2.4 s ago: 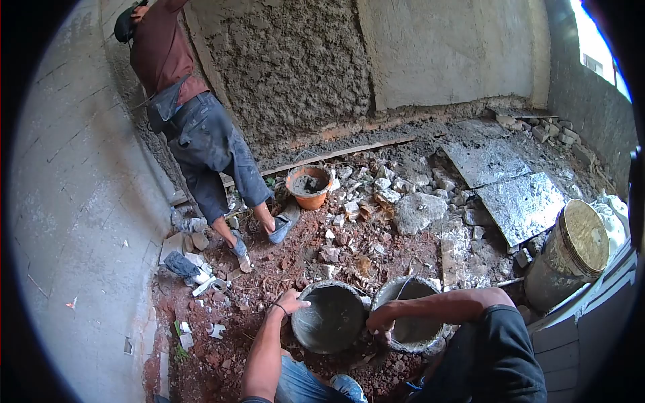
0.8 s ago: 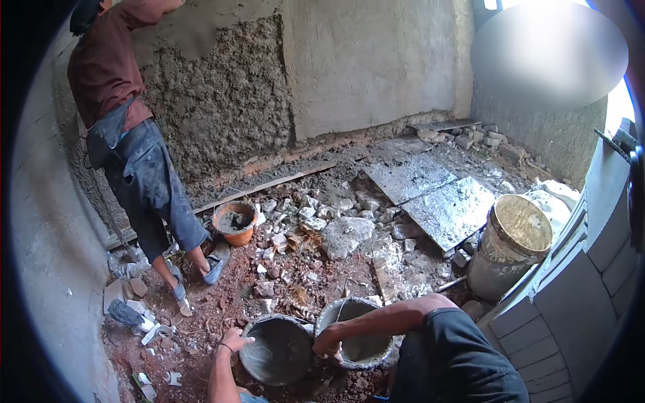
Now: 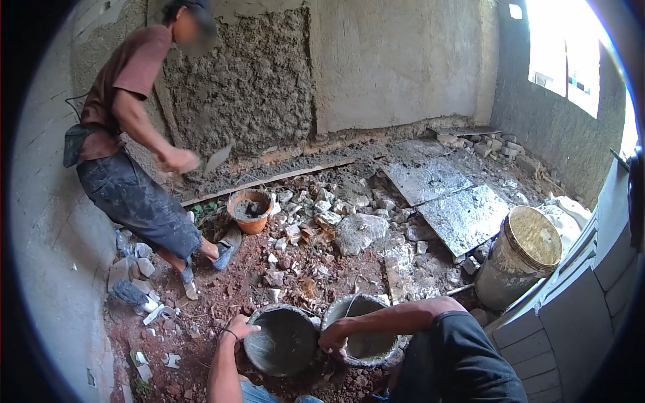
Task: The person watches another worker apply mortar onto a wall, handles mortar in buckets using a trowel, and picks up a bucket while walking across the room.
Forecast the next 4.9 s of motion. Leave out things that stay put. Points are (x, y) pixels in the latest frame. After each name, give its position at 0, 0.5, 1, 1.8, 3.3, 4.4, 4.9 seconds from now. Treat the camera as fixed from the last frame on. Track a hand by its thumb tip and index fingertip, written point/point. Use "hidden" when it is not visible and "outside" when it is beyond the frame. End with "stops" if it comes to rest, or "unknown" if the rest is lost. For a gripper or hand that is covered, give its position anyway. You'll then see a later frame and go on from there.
gray mortar-coated bucket: (280, 341) (280, 340) (279, 339) (279, 339) (280, 340) (289, 328) (175, 368)
gray mortar-coated bucket with wire handle: (360, 330) (361, 331) (361, 330) (360, 330) (360, 330) (362, 328) (465, 261)
left hand: (261, 327)/(256, 324) (259, 327)/(255, 325) (259, 327)/(253, 325) (261, 326)/(252, 327) (258, 327)/(251, 323) (271, 319)/(261, 319) (144, 359)/(146, 367)
right hand: (347, 353)/(335, 350) (346, 358)/(336, 349) (346, 356)/(336, 348) (344, 358)/(338, 345) (345, 358)/(339, 345) (349, 360)/(347, 356) (473, 300)/(480, 298)

